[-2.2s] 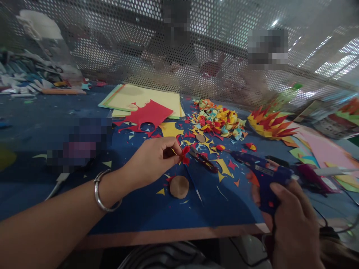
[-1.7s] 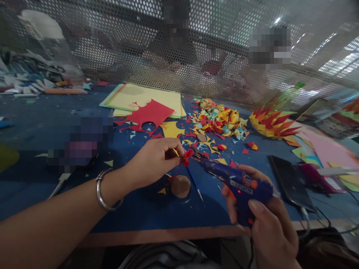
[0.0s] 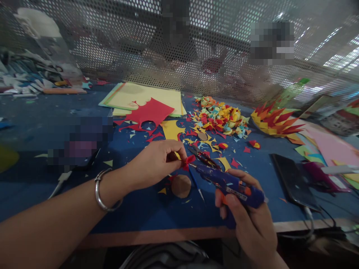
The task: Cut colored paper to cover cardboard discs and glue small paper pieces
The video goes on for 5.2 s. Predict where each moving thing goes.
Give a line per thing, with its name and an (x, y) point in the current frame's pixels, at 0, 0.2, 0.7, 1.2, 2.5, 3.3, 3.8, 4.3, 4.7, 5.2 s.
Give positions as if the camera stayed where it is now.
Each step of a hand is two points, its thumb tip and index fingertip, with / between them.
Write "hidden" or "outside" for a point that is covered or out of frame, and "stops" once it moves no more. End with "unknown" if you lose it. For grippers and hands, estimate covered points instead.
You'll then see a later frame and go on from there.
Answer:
small red paper flower: (188, 161) (188, 162) (188, 161) (188, 161) (186, 158) (181, 138) (182, 141) (179, 135) (171, 125) (174, 127)
blue hot glue gun: (231, 188) (231, 188) (231, 188) (230, 188) (235, 189) (251, 169) (243, 177) stops
left hand: (181, 163)/(184, 165) (181, 163)/(184, 165) (180, 163)/(182, 165) (181, 163)/(183, 165) (180, 160)/(182, 161) (180, 141)/(176, 139) (180, 144)/(178, 140) (176, 137)/(175, 136) (168, 128)/(166, 126) (171, 132)/(169, 130)
right hand: (229, 191)/(228, 174) (228, 192)/(228, 175) (226, 193)/(227, 175) (225, 193)/(227, 176) (234, 189)/(232, 174) (245, 171)/(245, 152) (234, 152)/(232, 145) (233, 117)/(235, 121) (198, 130)/(196, 133) (230, 135)/(222, 136)

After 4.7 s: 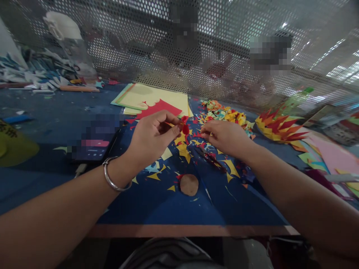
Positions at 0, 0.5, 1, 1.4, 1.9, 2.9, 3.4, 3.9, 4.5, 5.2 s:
small red paper flower: (185, 126) (187, 127) (188, 129) (187, 129) (189, 132) (187, 129) (187, 129) (188, 143) (192, 154) (195, 149)
left hand: (182, 128)/(180, 126) (185, 131)/(182, 130) (184, 132)/(182, 129) (183, 131)/(181, 129) (184, 135)/(183, 132) (184, 132)/(183, 131) (184, 133)/(182, 130) (182, 144)/(185, 144) (187, 154)/(191, 154) (193, 152)/(192, 149)
right hand: (206, 132)/(204, 135) (235, 139)/(228, 139) (239, 108)/(238, 107) (241, 99)/(240, 100) (233, 123)/(231, 125) (191, 152)/(190, 153) (192, 152)/(192, 154) (205, 149)/(204, 152) (205, 156)/(202, 158) (211, 150)/(211, 151)

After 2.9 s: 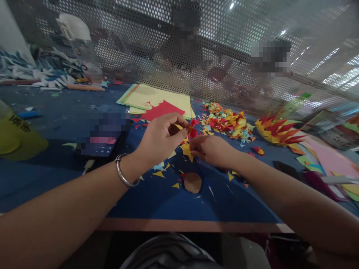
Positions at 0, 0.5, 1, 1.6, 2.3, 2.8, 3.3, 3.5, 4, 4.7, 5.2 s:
small red paper flower: (192, 129) (193, 129) (193, 142) (197, 153) (199, 148) (201, 150) (203, 150) (202, 152) (204, 146) (204, 146) (204, 142)
left hand: (190, 132)/(188, 131) (189, 132)/(188, 130) (187, 143)/(190, 143) (191, 152)/(195, 153) (197, 150)/(196, 148) (202, 151)/(197, 150) (201, 151)/(199, 151) (201, 154)/(199, 153) (208, 150)/(200, 146) (204, 148)/(198, 147) (202, 147)/(197, 145)
right hand: (194, 151)/(193, 153) (195, 151)/(195, 153) (209, 148)/(207, 151) (209, 155)/(206, 156) (215, 149)/(215, 150) (213, 151)/(212, 152) (212, 152)/(211, 154) (212, 152)/(210, 153) (213, 150)/(211, 140) (212, 151)/(210, 143) (214, 150)/(214, 140)

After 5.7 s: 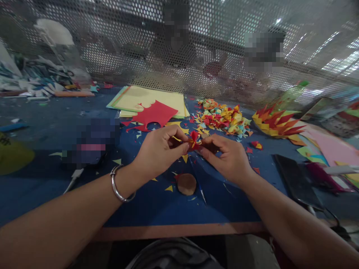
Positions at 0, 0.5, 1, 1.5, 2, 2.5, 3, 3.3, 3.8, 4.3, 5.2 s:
small red paper flower: (194, 141) (188, 141) (199, 101) hidden hidden hidden hidden hidden hidden hidden hidden
red paper sheet with cutouts: (155, 115) (155, 115) (155, 115) (158, 114) (158, 112) (184, 97) (197, 119) (197, 122) (192, 125) (193, 129) (184, 135)
brown cardboard disc: (186, 184) (186, 184) (186, 184) (186, 184) (187, 184) (190, 190) (194, 152) (193, 154) (191, 154) stops
left hand: (191, 147)/(186, 144) (183, 142)/(183, 143) (195, 103)/(199, 102) (156, 120)/(149, 102) (152, 112)/(149, 107) (170, 104)/(165, 94) (184, 130)/(182, 124) (191, 138)/(183, 137) (193, 154)/(181, 153) (196, 152)/(177, 154) (197, 152)/(187, 151)
right hand: (200, 149)/(200, 149) (196, 158)/(196, 162) (197, 161)/(196, 164) (195, 161)/(194, 163) (189, 179)/(188, 173) (190, 192)/(194, 183) (195, 151)/(202, 151) (193, 150)/(199, 150) (193, 151)/(197, 151) (197, 148)/(202, 152) (188, 163)/(193, 145)

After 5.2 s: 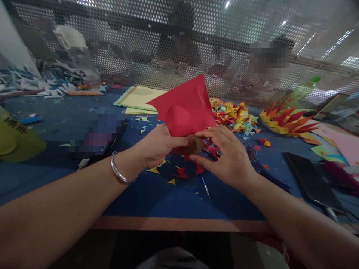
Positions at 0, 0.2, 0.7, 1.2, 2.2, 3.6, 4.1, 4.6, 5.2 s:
red paper sheet with cutouts: (185, 110) (182, 107) (173, 93) (167, 94) (155, 96) (164, 101) hidden hidden (171, 92)
brown cardboard disc: (192, 145) (191, 142) (184, 129) (184, 127) (183, 122) (191, 124) hidden hidden (195, 129)
dark-handled scissors: (212, 153) (212, 153) (212, 153) (211, 151) (208, 133) (212, 126) (212, 128) stops
left hand: (199, 142)/(190, 141) (198, 141)/(185, 141) (192, 129)/(164, 138) unknown
right hand: (191, 155)/(195, 137) (193, 152)/(199, 134) (208, 137)/(210, 132) (212, 156)/(214, 155) (211, 136)/(210, 138) (215, 131)/(216, 138) (213, 132)/(214, 139) (214, 132)/(222, 144) (216, 133)/(213, 138)

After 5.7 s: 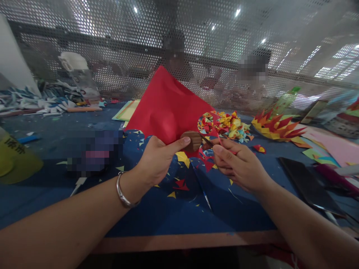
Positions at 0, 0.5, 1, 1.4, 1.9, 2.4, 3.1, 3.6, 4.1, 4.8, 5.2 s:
red paper sheet with cutouts: (169, 110) (172, 107) (175, 105) (182, 109) (184, 110) (187, 112) (194, 118) (199, 119) (190, 139) (183, 125) (193, 120)
brown cardboard disc: (191, 142) (192, 144) (193, 146) (192, 148) (193, 149) (194, 151) (195, 151) (200, 149) (204, 144) (188, 136) (192, 139)
dark-handled scissors: (209, 142) (210, 143) (211, 144) (210, 148) (210, 148) (210, 150) (208, 147) (218, 145) (222, 143) (213, 144) (213, 146)
left hand: (192, 136)/(167, 155) (193, 139)/(164, 157) (193, 138)/(160, 155) (200, 142)/(163, 159) (196, 145)/(164, 155) (195, 148)/(165, 158) (197, 151)/(175, 152) (192, 138)/(171, 125) (207, 149)/(208, 148) (194, 136)/(191, 135) (197, 139)/(197, 137)
right hand: (211, 144)/(214, 153) (213, 146)/(222, 155) (214, 147)/(217, 154) (214, 149)/(210, 152) (213, 150)/(211, 154) (213, 150)/(217, 158) (202, 156)/(203, 148) (209, 149)/(209, 150) (210, 146)/(212, 147) (211, 144)/(208, 156) (214, 141)/(209, 157)

